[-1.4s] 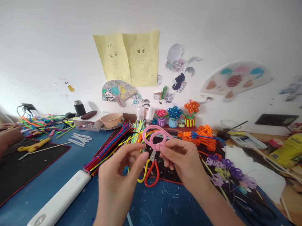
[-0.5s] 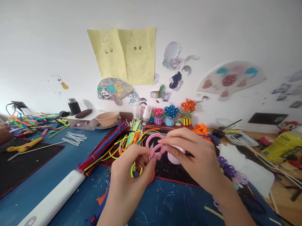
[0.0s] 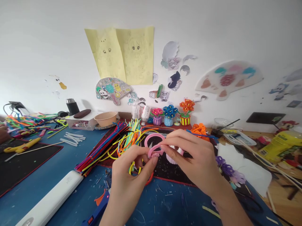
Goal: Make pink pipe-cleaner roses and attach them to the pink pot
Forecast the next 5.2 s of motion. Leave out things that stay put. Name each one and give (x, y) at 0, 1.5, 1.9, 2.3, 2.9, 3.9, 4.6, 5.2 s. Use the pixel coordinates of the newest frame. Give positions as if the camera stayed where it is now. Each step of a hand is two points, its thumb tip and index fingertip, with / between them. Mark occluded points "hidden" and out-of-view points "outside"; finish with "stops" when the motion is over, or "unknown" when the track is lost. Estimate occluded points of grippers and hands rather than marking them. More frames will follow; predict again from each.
coiled pink pipe cleaner: (155, 148) (151, 152) (149, 152) (146, 153) (147, 152) (148, 154) (158, 160) (159, 154)
left hand: (154, 157)/(154, 159) (148, 155)/(146, 156) (147, 155)/(145, 158) (147, 155)/(144, 159) (147, 157)/(146, 160) (149, 157)/(148, 160) (149, 169)/(143, 163) (125, 161)/(125, 166)
right hand: (163, 146)/(160, 149) (155, 157)/(157, 164) (152, 160)/(153, 165) (149, 161)/(149, 166) (156, 156)/(153, 161) (150, 160)/(150, 163) (175, 175)/(157, 171) (175, 167)/(158, 164)

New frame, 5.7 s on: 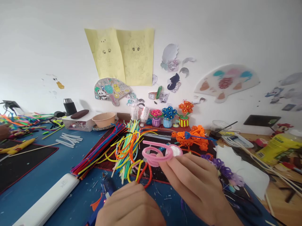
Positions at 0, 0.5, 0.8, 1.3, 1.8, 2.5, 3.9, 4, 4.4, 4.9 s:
coiled pink pipe cleaner: (157, 154) (153, 150) (152, 155) (153, 155) (152, 151) (152, 147) (159, 154) (159, 154) (159, 155) (156, 149)
right hand: (176, 174)/(157, 167) (162, 152)/(159, 158) (155, 158)/(156, 162) (154, 158)/(154, 161) (153, 153)/(152, 156) (153, 150)/(153, 153) (157, 163)/(159, 164) (156, 163)/(159, 163) (156, 165)/(158, 163) (153, 157)/(154, 158)

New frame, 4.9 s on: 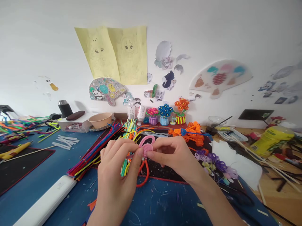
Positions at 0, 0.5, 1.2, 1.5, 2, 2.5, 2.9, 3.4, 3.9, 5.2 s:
coiled pink pipe cleaner: (147, 148) (148, 146) (153, 149) (156, 145) (161, 131) (167, 128) (167, 123) (167, 122) (168, 122) (171, 123)
left hand: (141, 150)/(142, 156) (143, 153)/(144, 156) (148, 150)/(147, 157) (154, 143)/(153, 153) (159, 130)/(157, 137) (164, 125)/(161, 132) (162, 120)/(161, 129) (165, 124)/(165, 130) (165, 126)/(164, 131) (167, 126)/(167, 129)
right hand: (143, 155)/(146, 156) (146, 152)/(147, 154) (152, 150)/(154, 156) (154, 146)/(156, 152) (160, 133)/(161, 139) (168, 128)/(168, 132) (168, 125)/(169, 128) (167, 126)/(169, 127) (168, 126)/(170, 127) (173, 126)/(171, 129)

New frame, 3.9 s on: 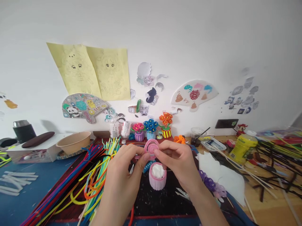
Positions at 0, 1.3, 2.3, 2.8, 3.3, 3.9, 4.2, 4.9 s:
coiled pink pipe cleaner: (151, 149) (154, 150) (162, 160) (162, 159) (161, 156) (154, 151) (151, 151) (150, 151)
right hand: (152, 154)/(154, 155) (157, 154)/(154, 159) (171, 154)/(155, 156) (171, 155)/(156, 157) (167, 157)/(157, 160) (155, 155)/(156, 158) (154, 155)/(154, 162) (150, 156)/(152, 164)

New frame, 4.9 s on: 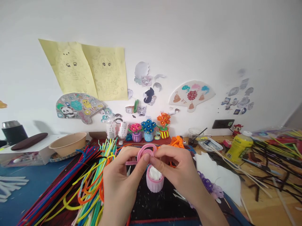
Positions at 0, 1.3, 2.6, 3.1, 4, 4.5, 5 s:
left hand: (149, 155)/(150, 157) (149, 154)/(148, 157) (147, 154)/(147, 156) (146, 155)/(147, 155) (149, 153)/(149, 156) (146, 154)/(146, 166) (144, 154)/(145, 168)
right hand: (146, 160)/(149, 167) (151, 156)/(149, 162) (153, 155)/(149, 162) (148, 159)/(147, 168) (151, 155)/(149, 161) (148, 159)/(148, 161) (149, 160)/(149, 159)

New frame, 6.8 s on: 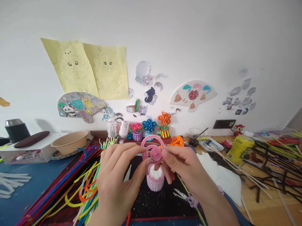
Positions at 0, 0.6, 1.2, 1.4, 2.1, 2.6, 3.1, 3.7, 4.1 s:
coiled pink pipe cleaner: (153, 151) (150, 154) (147, 159) (147, 160) (145, 158) (148, 158) stops
left hand: (145, 156)/(146, 153) (134, 150)/(141, 156) (144, 157)/(147, 159) (145, 157)/(149, 159) (143, 159)/(145, 164) (138, 158)/(141, 157) (143, 158)/(147, 157) (143, 156)/(145, 156) (137, 157)/(142, 155)
right hand: (160, 149)/(159, 172) (155, 149)/(158, 170) (150, 152)/(157, 171) (149, 154)/(157, 173) (148, 159)/(150, 170) (150, 155)/(152, 166) (150, 156)/(147, 164) (149, 157)/(148, 164) (150, 155)/(150, 162)

